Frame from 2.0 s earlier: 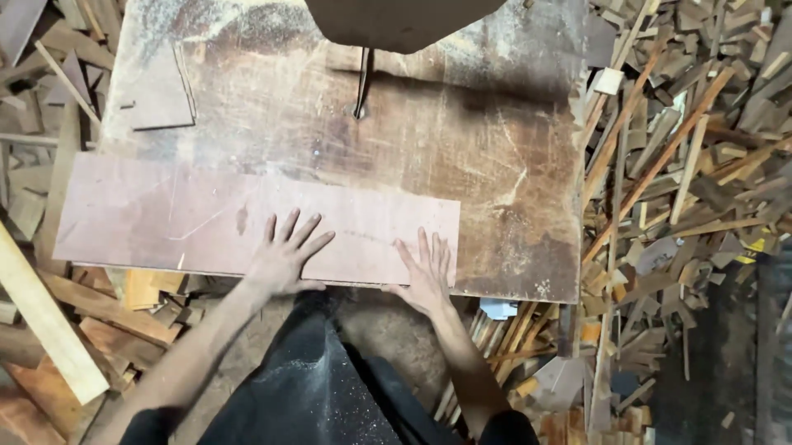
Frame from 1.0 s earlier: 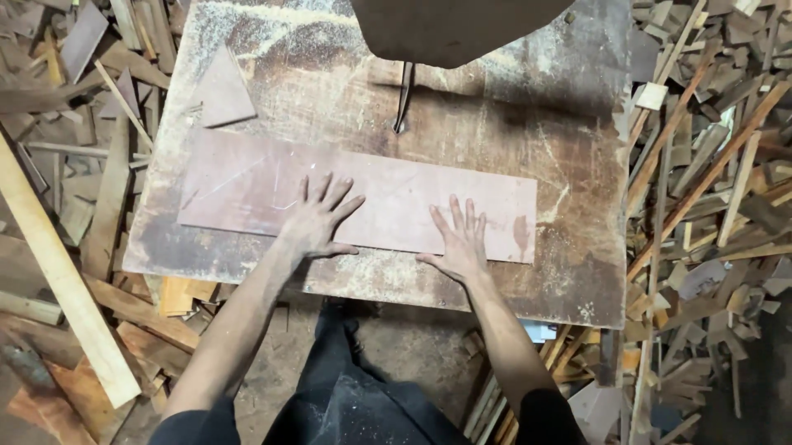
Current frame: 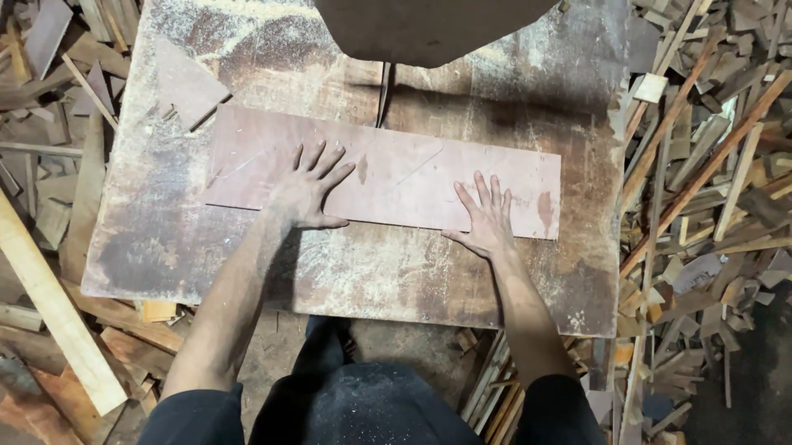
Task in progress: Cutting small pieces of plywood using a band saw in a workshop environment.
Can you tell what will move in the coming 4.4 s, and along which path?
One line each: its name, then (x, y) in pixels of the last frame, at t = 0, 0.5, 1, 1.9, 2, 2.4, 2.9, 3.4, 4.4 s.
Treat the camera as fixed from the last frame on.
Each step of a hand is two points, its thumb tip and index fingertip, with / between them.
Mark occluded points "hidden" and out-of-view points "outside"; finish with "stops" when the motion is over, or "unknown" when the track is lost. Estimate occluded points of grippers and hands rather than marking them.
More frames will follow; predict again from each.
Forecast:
pinkish plywood board: (381, 173) (383, 153) (380, 113) (278, 214) (299, 226) (346, 249) (361, 249) (363, 185) (368, 143)
long rectangular plywood piece: hidden hidden hidden (591, 269) (599, 271) (613, 244) (609, 257) stops
left hand: (343, 225)/(349, 162) (347, 194)/(349, 131) (353, 130)/(353, 75) (350, 270)/(346, 208) (369, 289)/(369, 226) (417, 306)/(413, 244) (346, 327)/(338, 271) (336, 251)/(325, 195) (336, 195)/(330, 143)
right hand: (443, 236)/(457, 184) (444, 211)/(457, 160) (450, 154)/(460, 105) (553, 250)/(596, 248) (582, 255)/(607, 258) (604, 245)/(618, 248) (411, 318)/(440, 273) (389, 250)/(404, 211) (390, 204)/(405, 166)

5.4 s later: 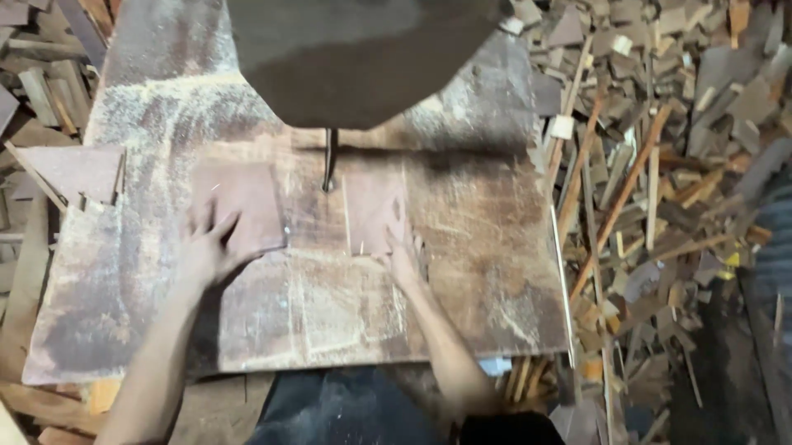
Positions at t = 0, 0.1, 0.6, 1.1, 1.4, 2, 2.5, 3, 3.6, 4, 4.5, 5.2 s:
pinkish plywood board: (238, 208) (213, 246) (208, 285) stops
small plywood piece with dark stain: (376, 213) (369, 245) (310, 274) (302, 222) (300, 210) (301, 194) (298, 241) (322, 270) (350, 294) (349, 234) (352, 204) (335, 286)
left hand: (260, 257)/(239, 215) (243, 294)/(215, 252) (321, 334)/(307, 277) (304, 270)/(288, 228) (301, 258)/(287, 218) (301, 242)/(288, 203) (317, 282)/(291, 246) (305, 308)/(291, 251) (338, 313)/(330, 260) (331, 273)/(320, 236) (330, 237)/(322, 205) (334, 340)/(322, 321)
right hand: (376, 258)/(384, 227) (371, 293)/(379, 259) (323, 324)/(329, 287) (311, 273)/(315, 240) (309, 261)/(312, 229) (305, 240)/(314, 212) (324, 266)/(333, 250) (354, 316)/(352, 278) (361, 334)/(366, 276) (353, 273)/(369, 231) (355, 242)/(371, 202) (367, 297)/(364, 264)

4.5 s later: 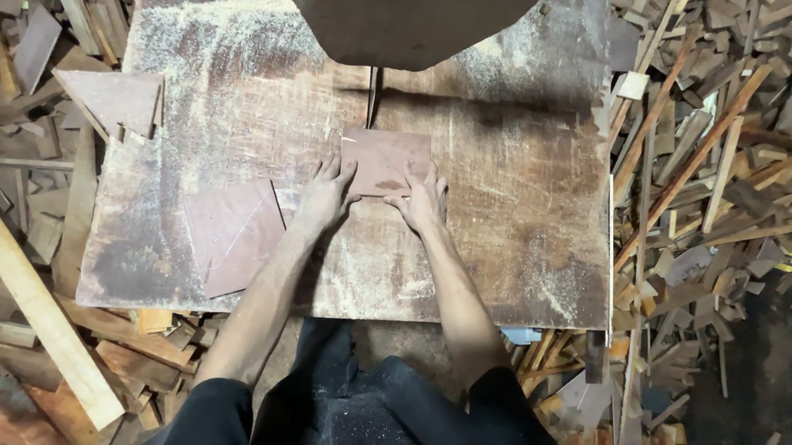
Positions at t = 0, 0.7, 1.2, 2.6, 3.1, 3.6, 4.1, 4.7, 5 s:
small plywood piece with dark stain: (385, 163) (362, 249) (358, 222) (371, 170) (375, 138) (380, 119) (344, 133) (329, 254) (313, 277)
triangular plywood offcut: hidden hidden hidden hidden hidden hidden (389, 156) (388, 294) hidden
left hand: (359, 196)/(354, 162) (359, 303)/(348, 283) (349, 256)/(337, 222) (336, 196)/(347, 149) (341, 163)/(353, 119) (346, 142)/(356, 100) (331, 156)/(337, 116) (329, 247)/(313, 219) (321, 292)/(312, 275)
right hand: (386, 204)/(405, 162) (394, 262)/(394, 229) (366, 276)/(375, 240) (392, 218)/(388, 177) (396, 183)/(392, 144) (401, 162)/(398, 123) (392, 198)/(400, 161) (411, 298)/(406, 290) outside

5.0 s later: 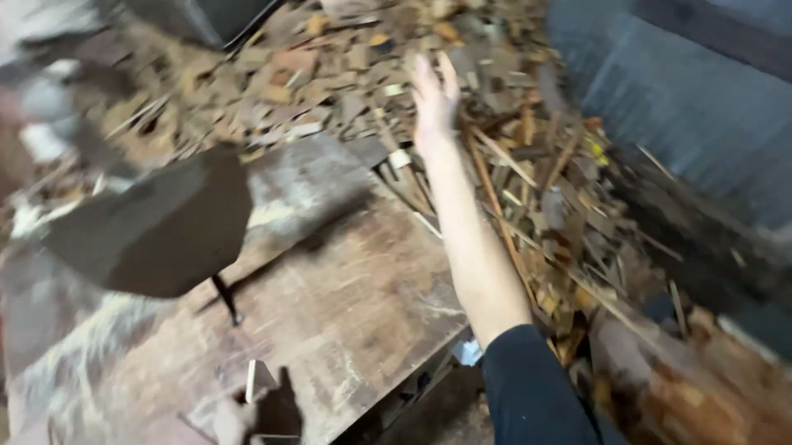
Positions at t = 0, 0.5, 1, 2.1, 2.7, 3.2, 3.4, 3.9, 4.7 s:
pinkish plywood board: hidden hidden hidden (239, 404) (253, 375) (262, 330) (262, 325) (257, 317) (244, 296)
small plywood piece with dark stain: (260, 383) (409, 444) outside hidden hidden hidden hidden hidden hidden
left hand: (273, 388)/(260, 384) (340, 423)/(339, 426) unknown
right hand: (413, 75)/(407, 72) (408, 444)/(408, 441) outside (264, 433)/(236, 380) (261, 420)/(245, 375) (265, 377)/(256, 335) (263, 371)/(256, 329) (255, 360)/(248, 319) (241, 334)/(235, 296)

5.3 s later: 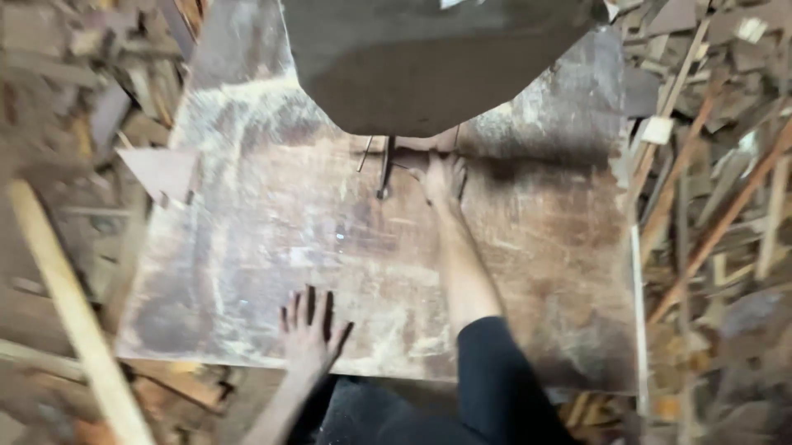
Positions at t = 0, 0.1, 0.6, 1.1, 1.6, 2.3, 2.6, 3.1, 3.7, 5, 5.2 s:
pinkish plywood board: (427, 138) (426, 123) (372, 298) (387, 247) (391, 218) (393, 206) (383, 264) (351, 286) (341, 236) (339, 205) (339, 200)
left hand: (351, 318)/(328, 286) (347, 317)/(321, 288) (360, 349)/(338, 305) (361, 284)/(355, 248) (366, 254)/(362, 223) (366, 240)/(367, 216) (360, 303)/(354, 277) (347, 328)/(329, 298) (340, 287)/(333, 245) (341, 257)/(333, 220) (343, 251)/(333, 214)
right hand: (409, 173)/(430, 151) (412, 176)/(432, 152) (372, 345)/(389, 315) (392, 288)/(405, 250) (398, 257)/(409, 219) (400, 247)/(410, 211) (399, 293)/(404, 261) (358, 345)/(372, 299) (354, 287)/(355, 258) (355, 256)/(355, 227) (356, 250)/(355, 223)

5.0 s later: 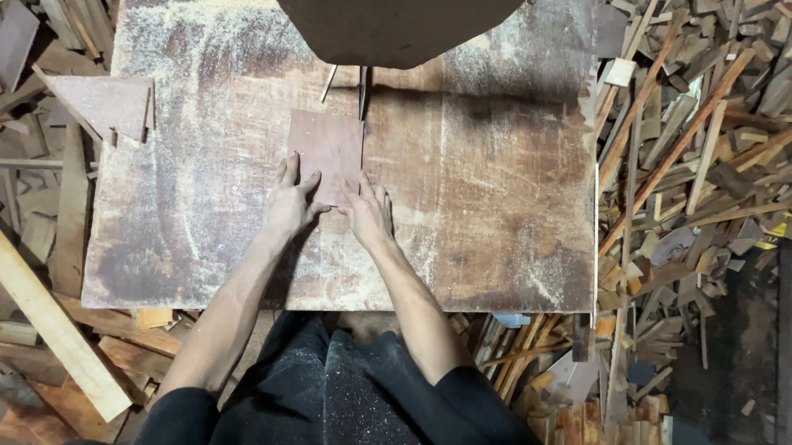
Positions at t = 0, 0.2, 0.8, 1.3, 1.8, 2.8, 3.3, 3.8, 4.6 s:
pinkish plywood board: (325, 158) (325, 153) (321, 206) (338, 225) (343, 196) (357, 180) (362, 176) (365, 174) (366, 116)
left hand: (327, 212)/(319, 173) (328, 206)/(319, 168) (332, 254)/(315, 225) (318, 261)/(320, 199) (326, 228)/(318, 172) (328, 195)/(328, 157) (335, 163)/(324, 140) (337, 163)/(325, 143) (337, 102)/(322, 80)
right hand: (341, 212)/(341, 182) (342, 205)/(342, 178) (347, 254)/(351, 238) (367, 252)/(371, 225) (372, 200)/(380, 190) (379, 225)/(379, 187) (384, 218)/(382, 181) (388, 215)/(386, 178) (388, 157)/(386, 120)

